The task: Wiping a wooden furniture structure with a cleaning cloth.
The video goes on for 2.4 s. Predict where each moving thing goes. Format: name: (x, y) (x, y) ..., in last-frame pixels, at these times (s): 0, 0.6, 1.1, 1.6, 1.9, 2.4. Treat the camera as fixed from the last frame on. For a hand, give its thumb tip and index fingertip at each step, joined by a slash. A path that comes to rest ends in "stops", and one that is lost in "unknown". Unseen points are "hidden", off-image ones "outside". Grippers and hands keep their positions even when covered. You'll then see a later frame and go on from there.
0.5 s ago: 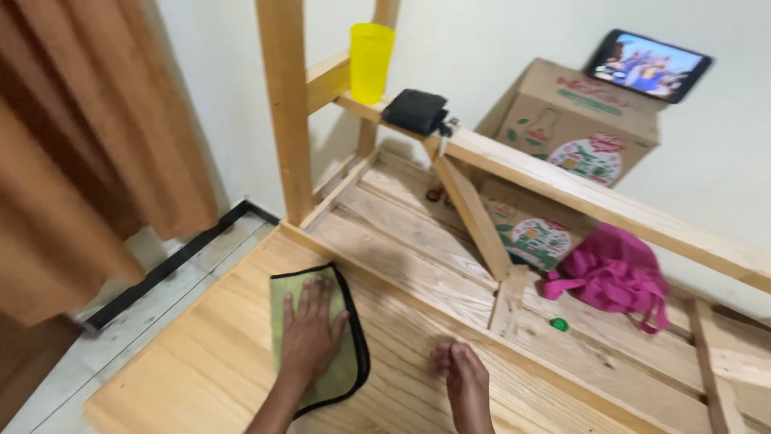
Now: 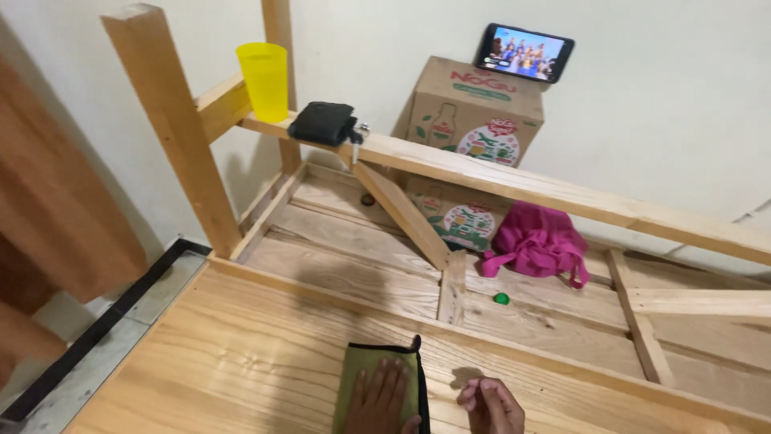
green cleaning cloth with black trim: (382, 395) (500, 433) (503, 433) outside outside outside
left hand: (420, 415)/(403, 369) (499, 415)/(501, 384) (456, 378)/(464, 365) (469, 393)/(467, 363) (469, 391)/(469, 358) (520, 420)/(509, 379)
right hand: (486, 383)/(474, 382) outside/(524, 425) (465, 414)/(487, 383) (508, 428)/(529, 395) outside/(524, 410) outside/(587, 429)

